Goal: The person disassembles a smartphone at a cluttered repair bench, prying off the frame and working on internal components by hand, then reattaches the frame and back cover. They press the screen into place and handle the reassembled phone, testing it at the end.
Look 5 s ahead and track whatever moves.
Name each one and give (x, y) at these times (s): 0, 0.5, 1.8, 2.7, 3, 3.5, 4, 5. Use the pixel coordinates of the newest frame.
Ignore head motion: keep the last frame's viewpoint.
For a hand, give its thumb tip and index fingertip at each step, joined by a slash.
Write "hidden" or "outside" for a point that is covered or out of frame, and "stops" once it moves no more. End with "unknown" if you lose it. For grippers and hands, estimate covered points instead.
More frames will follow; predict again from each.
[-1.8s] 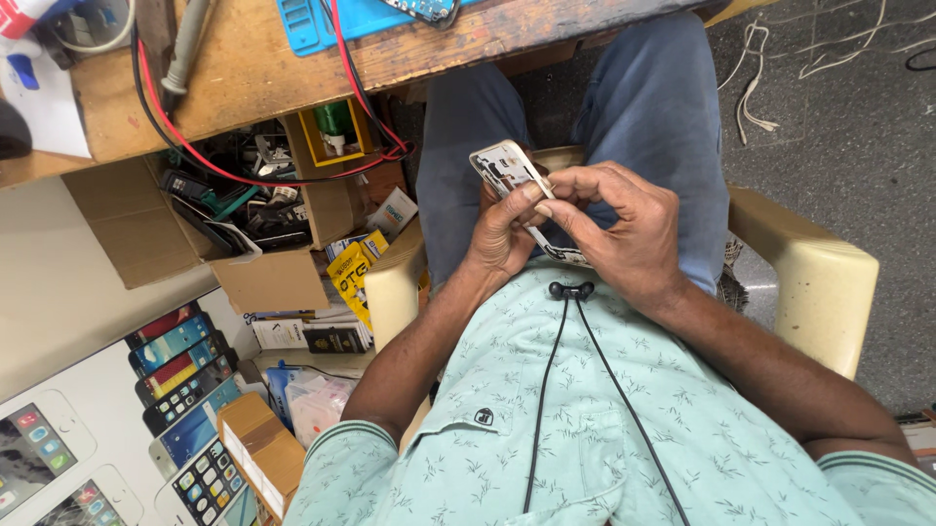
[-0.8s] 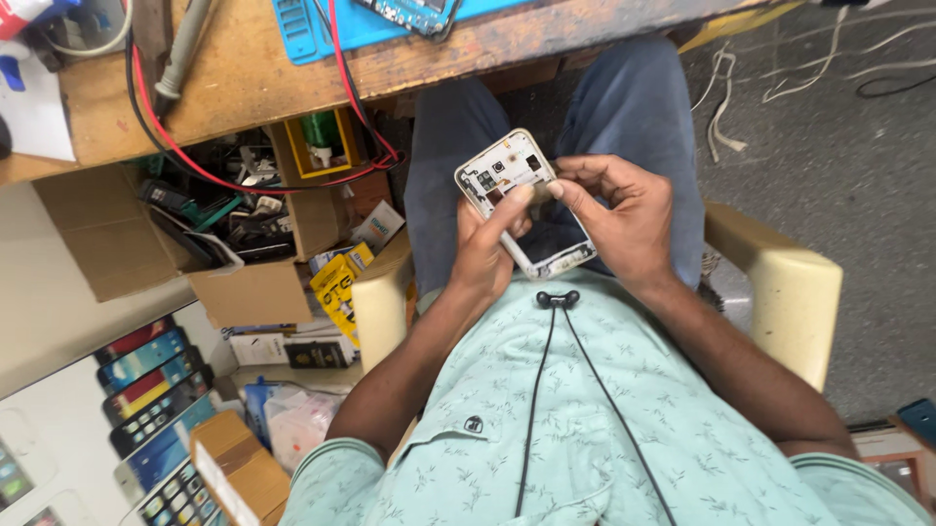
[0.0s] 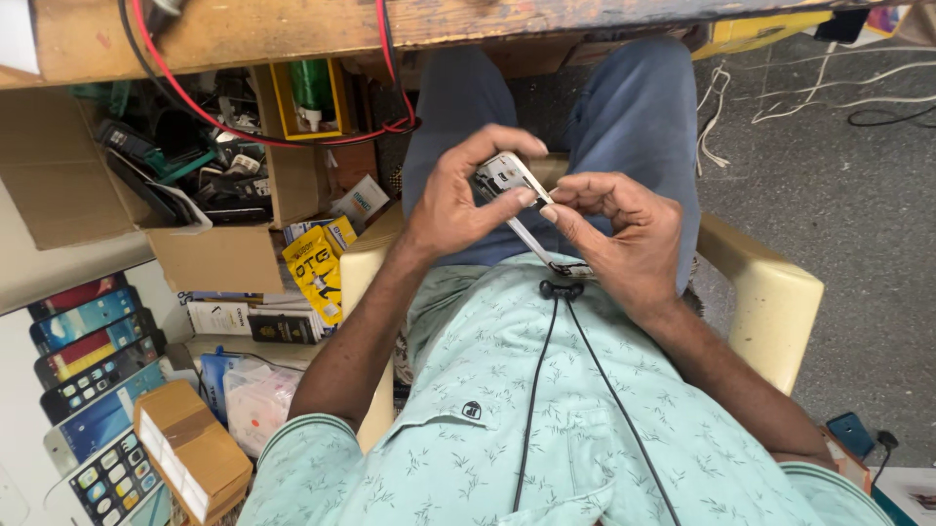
left hand: (523, 195)/(523, 155) (538, 201)/(527, 185) (545, 207)/(535, 191) stops
right hand: (554, 211)/(563, 185) (549, 213)/(557, 193) (555, 216)/(558, 196) (551, 219)/(559, 198) stops

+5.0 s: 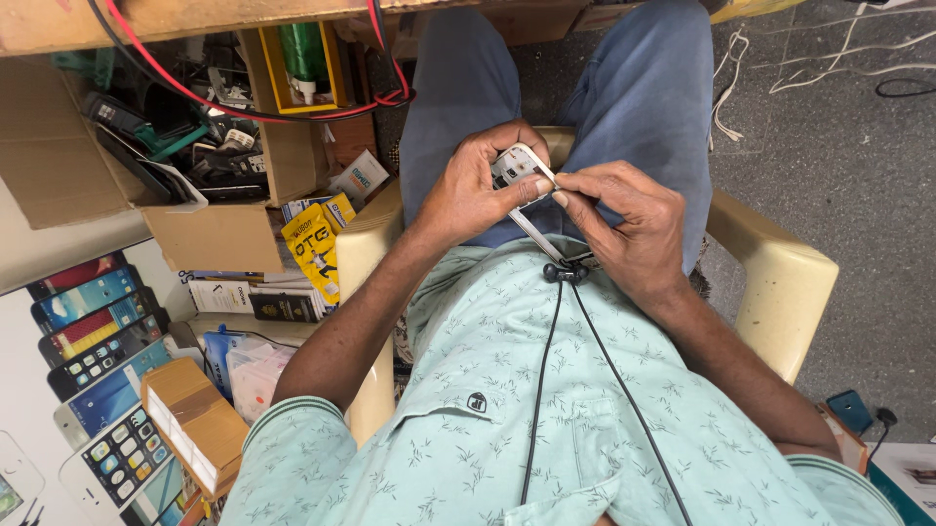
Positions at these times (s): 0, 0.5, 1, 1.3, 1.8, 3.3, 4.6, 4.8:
white phone mid-frame: (534, 202) (534, 201) (550, 186) (551, 185) (569, 180) (417, 182) (434, 201) (432, 201)
left hand: (551, 184)/(541, 169) (553, 184)/(542, 169) (515, 120)/(546, 104) (499, 131)/(539, 106) (516, 137)/(548, 107) (338, 86)/(360, 69) (362, 116)/(381, 97) (361, 117)/(380, 98)
right hand: (560, 197)/(562, 178) (560, 197)/(562, 178) (570, 155)/(568, 141) (576, 149)/(577, 134) (599, 151)/(573, 139) outside outside outside

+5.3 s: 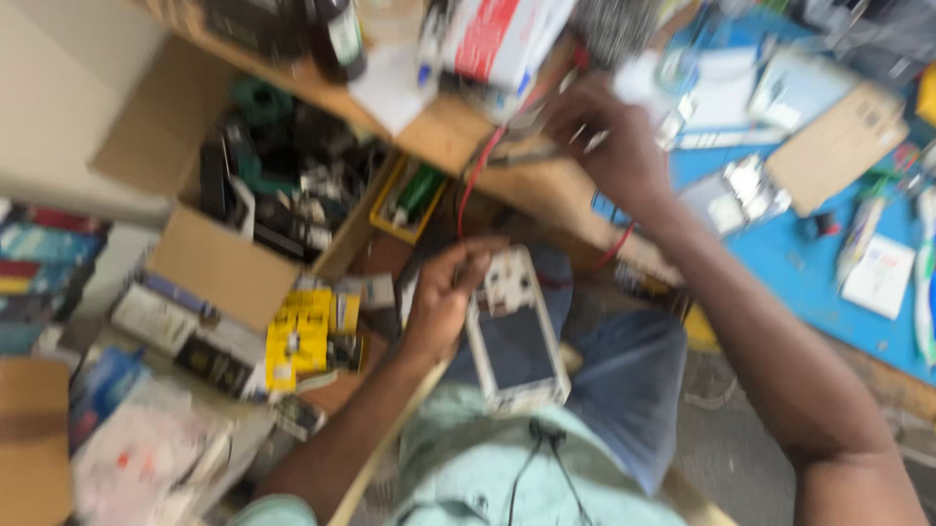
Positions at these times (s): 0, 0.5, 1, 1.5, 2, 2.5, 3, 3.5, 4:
white phone mid-frame: (515, 329) (568, 373) (561, 379) (566, 380) (569, 382) (571, 389) (575, 397) (571, 394) (562, 390)
left hand: (484, 258)/(502, 249) (525, 321)/(547, 294) (529, 327)/(558, 311) (539, 341)/(566, 322) (546, 344)/(571, 325) (550, 347)/(576, 330) (549, 349)/(577, 333) (551, 352)/(580, 338) (551, 348)/(568, 328)
right hand: (549, 130)/(551, 109) (612, 362)/(623, 355) (599, 358)/(608, 353) (585, 359)/(594, 350) (586, 366)/(593, 357) (588, 364)/(601, 350) (588, 368)/(600, 348) (589, 367)/(597, 351) (587, 379)/(586, 367)

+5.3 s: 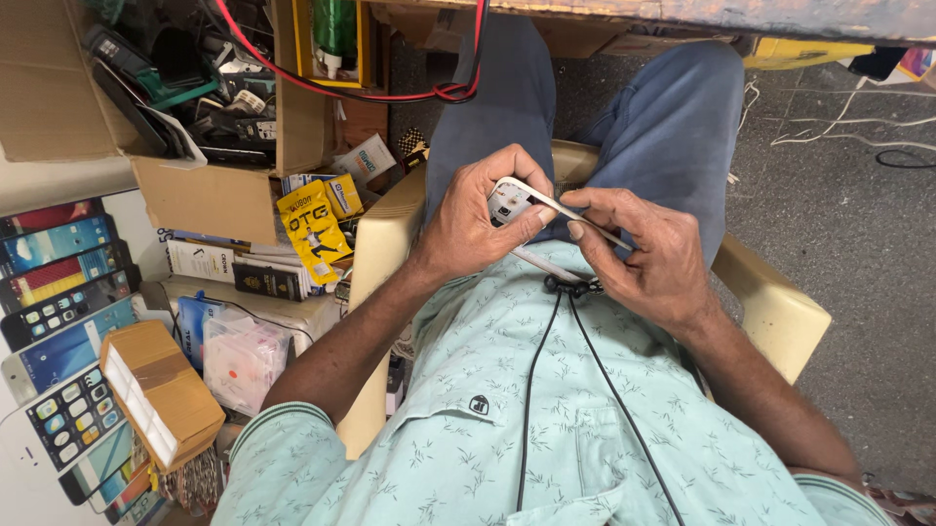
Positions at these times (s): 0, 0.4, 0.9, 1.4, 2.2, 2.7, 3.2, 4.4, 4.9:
white phone mid-frame: (553, 229) (553, 230) (553, 226) (553, 225) (554, 225) (554, 225) (555, 228) (567, 209) (589, 123)
left hand: (550, 212)/(539, 200) (551, 210)/(538, 200) (547, 203)/(540, 193) (550, 202)/(540, 192) (552, 205)/(540, 197) (553, 205)/(541, 196) (555, 208)/(543, 199) (545, 187)/(541, 163) (518, 167)/(541, 108)
right hand: (574, 227)/(572, 193) (573, 225)/(571, 191) (570, 217)/(568, 184) (571, 218)/(570, 184) (572, 219)/(567, 182) (572, 220)/(561, 183) (574, 220)/(567, 189) (609, 191)/(605, 173) outside

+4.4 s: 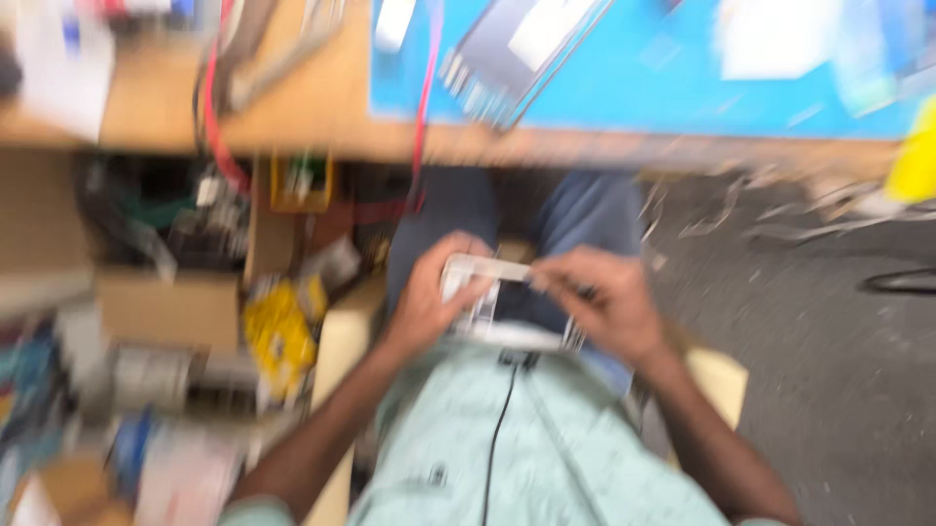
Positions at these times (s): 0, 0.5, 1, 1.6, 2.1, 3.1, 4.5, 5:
white phone mid-frame: (509, 300) (513, 231) (486, 106) (517, 123) (530, 134) (524, 144) (458, 182) (462, 183)
phone screen and board assembly: (519, 53) (519, 53) (519, 53) (519, 53) (519, 53) (519, 53) (543, 13) outside
left hand: (488, 282)/(484, 262) (460, 267)/(476, 221) (509, 214)/(455, 117) (582, 228)/(507, 148) (592, 243)/(520, 164) (578, 249)/(503, 164) (325, 183)/(407, 142) (334, 174)/(414, 137)
right hand: (542, 282)/(536, 268) (674, 74)/(678, 58) (635, 82)/(643, 83) (571, 150)/(583, 150) (584, 159)/(591, 153) (612, 167)/(618, 138) (608, 40)/outside outside

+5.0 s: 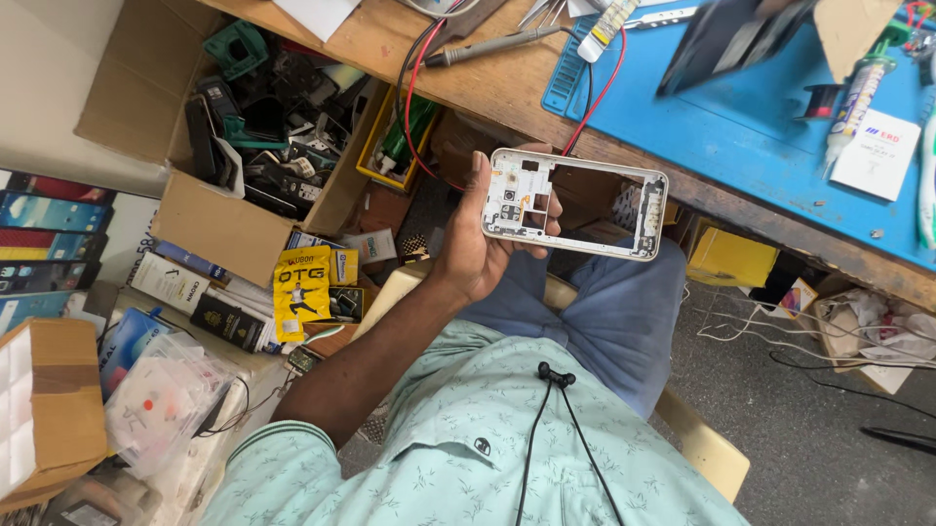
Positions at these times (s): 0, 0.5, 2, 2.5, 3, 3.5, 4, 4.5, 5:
white phone mid-frame: (573, 203) (612, 250) (635, 238) (666, 240) (661, 236) (595, 328) (564, 349) (545, 325) (548, 320)
phone screen and board assembly: (731, 41) hidden (709, 216) (676, 233) (666, 232) (597, 327) (564, 350) (550, 324) (553, 321)
left hand: (472, 157)/(545, 153) (529, 174)/(596, 191) (577, 169)/(633, 177) (585, 164)/(655, 169) (584, 173)/(651, 178) (571, 286)/(571, 291) (553, 313)/(550, 318) (524, 283)/(523, 288) (524, 290)/(526, 285)

